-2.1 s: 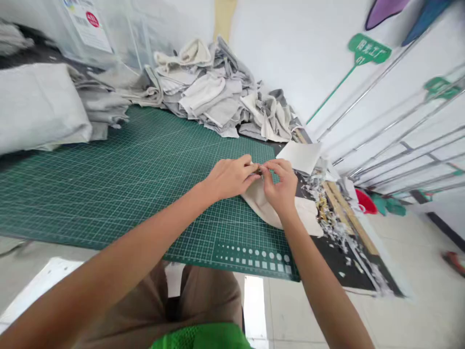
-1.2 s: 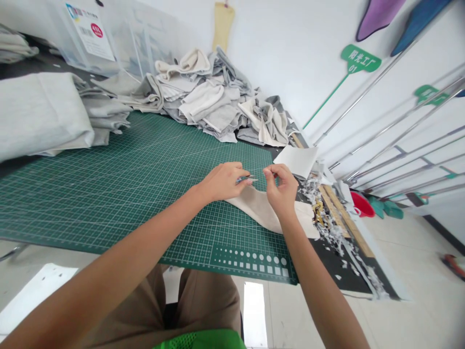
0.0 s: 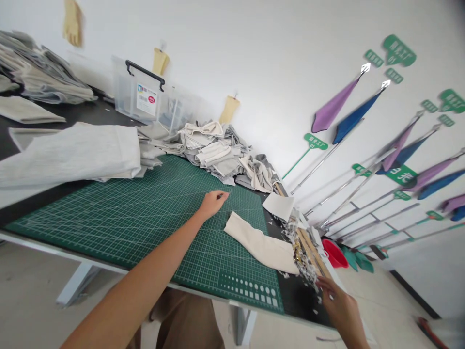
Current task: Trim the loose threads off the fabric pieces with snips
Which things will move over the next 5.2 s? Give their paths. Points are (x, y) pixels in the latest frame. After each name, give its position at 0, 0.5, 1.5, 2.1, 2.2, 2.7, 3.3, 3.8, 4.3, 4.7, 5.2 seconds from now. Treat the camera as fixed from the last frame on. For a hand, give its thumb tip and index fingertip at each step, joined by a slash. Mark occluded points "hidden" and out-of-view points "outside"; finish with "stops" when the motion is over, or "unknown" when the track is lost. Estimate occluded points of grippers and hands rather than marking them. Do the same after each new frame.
blue-handled thread snips: (222, 195) (222, 197) (222, 197) (252, 245) (251, 243) (238, 220) (284, 205) (306, 201) (310, 201) (311, 189) (247, 162)
narrow cream fabric piece: (260, 245) (260, 245) (260, 245) (267, 248) (264, 246) (253, 252) (283, 226) (303, 209) (305, 207) (308, 196) (240, 176)
left hand: (229, 194)/(227, 196) (229, 196)/(230, 197) (229, 195)/(230, 197) (252, 254)/(256, 233) (253, 253)/(255, 244) (247, 222)/(241, 228) (293, 209)/(281, 216) (302, 205)/(303, 200) (312, 205)/(311, 202) (318, 198)/(311, 196) (261, 165)/(255, 162)
right hand: (321, 286)/(316, 279) (299, 269)/(296, 262) (322, 265)/(318, 263) (305, 267)/(302, 253) (303, 271)/(300, 260) (303, 284)/(302, 267) (275, 263)/(291, 240) (319, 224)/(312, 211) (331, 230)/(322, 213) (327, 220)/(319, 203) (268, 190)/(261, 175)

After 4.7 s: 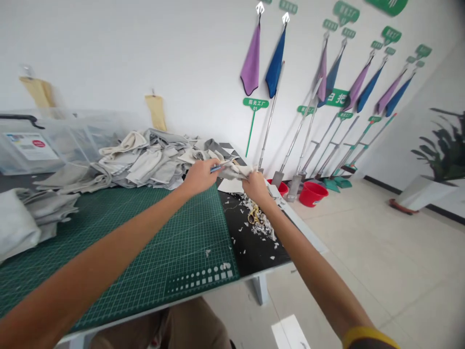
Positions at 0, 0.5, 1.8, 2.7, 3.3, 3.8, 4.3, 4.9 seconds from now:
blue-handled thread snips: (217, 168) (115, 182) hidden (75, 297) outside hidden hidden (113, 217)
narrow cream fabric piece: (234, 171) (157, 187) (114, 261) (109, 256) (86, 241) outside outside outside
left hand: (224, 173)/(223, 173) (131, 177)/(135, 174) unknown
right hand: (248, 186)/(237, 174) (171, 191)/(157, 181) (221, 260)/(219, 239) (121, 258)/(97, 257) (61, 241)/(67, 240) outside (128, 210)/(122, 201) (128, 149)/(133, 140)

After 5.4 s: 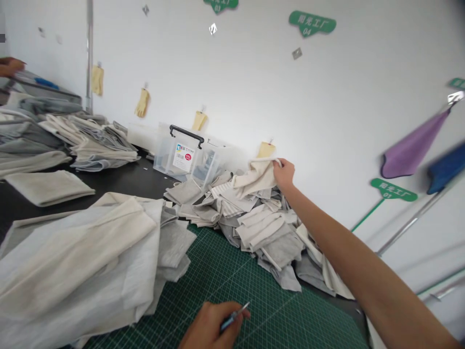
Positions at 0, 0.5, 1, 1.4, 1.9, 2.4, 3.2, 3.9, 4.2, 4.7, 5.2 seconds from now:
blue-handled thread snips: (234, 316) outside hidden hidden hidden outside hidden hidden hidden hidden hidden
wide cream fabric piece with curled edges: (256, 176) hidden hidden hidden hidden outside outside outside outside outside hidden
left hand: (240, 313)/(246, 315) outside/(228, 308) unknown
right hand: (276, 162)/(273, 160) outside unknown

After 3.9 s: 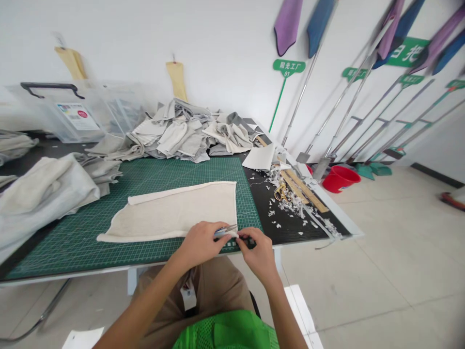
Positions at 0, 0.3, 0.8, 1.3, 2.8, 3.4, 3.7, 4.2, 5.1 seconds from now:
blue-handled thread snips: (225, 231) (225, 233) (221, 238) (215, 238) (213, 239) (210, 237) (208, 230) (204, 227) (215, 221)
left hand: (230, 234)/(230, 229) (229, 236)/(224, 240) (224, 239)/(227, 240) (223, 238)/(224, 238) (222, 238)/(225, 238) (221, 237)/(223, 239) (222, 236)/(221, 240) (216, 227)/(218, 224) (214, 226)/(223, 212)
right hand: (241, 239)/(237, 235) (240, 239)/(238, 235) (236, 239)/(234, 236) (231, 238)/(227, 233) (229, 238)/(227, 235) (228, 238)/(226, 233) (225, 238)/(221, 230) (224, 227)/(220, 225) (222, 229)/(222, 229)

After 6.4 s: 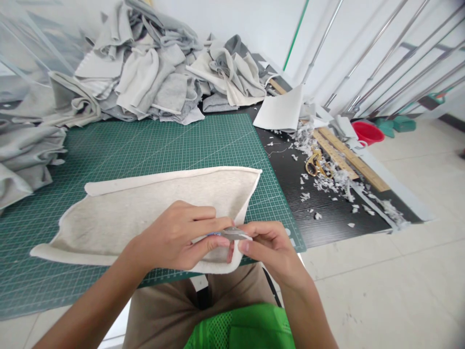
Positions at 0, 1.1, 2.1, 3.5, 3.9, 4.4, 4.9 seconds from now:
blue-handled thread snips: (229, 235) (224, 232) (303, 149) (229, 234) stops
wide cream fabric piece with curled edges: (149, 213) (146, 217) (175, 235) (161, 217) (165, 216) (166, 215) (162, 215)
left hand: (223, 240)/(232, 226) (223, 238)/(232, 226) (313, 150)/(297, 151) (217, 241)/(234, 222) (214, 244)/(232, 224) (213, 242)/(231, 223) (213, 240)/(229, 226)

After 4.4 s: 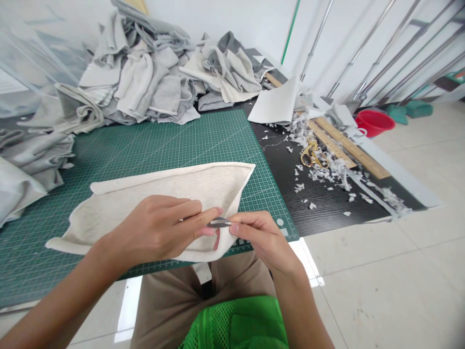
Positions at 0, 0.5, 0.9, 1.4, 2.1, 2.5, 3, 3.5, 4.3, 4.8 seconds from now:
blue-handled thread snips: (218, 223) (218, 224) (218, 223) (188, 224) (202, 223) (201, 224) (198, 224) (198, 233) (194, 245) (194, 241)
wide cream fabric piece with curled edges: (156, 206) (153, 206) (151, 203) (140, 210) (143, 216) (138, 219) (135, 220) (133, 222) (120, 226) (126, 224)
left hand: (204, 231)/(219, 213) (203, 229)/(218, 216) (204, 227)/(221, 213) (209, 247)/(210, 210) (211, 223)/(209, 228) (211, 225)/(208, 231) (207, 226)/(208, 229) (209, 234)/(208, 236) (200, 248)/(209, 245) (196, 243)/(208, 237)
right hand: (228, 227)/(221, 232) (228, 228)/(221, 234) (228, 228)/(225, 242) (224, 218)/(213, 218) (236, 251)/(232, 246) (242, 248)/(235, 256) (315, 200)/(310, 201) (327, 172)/(322, 166) (198, 245)/(190, 239) (199, 241)/(195, 237)

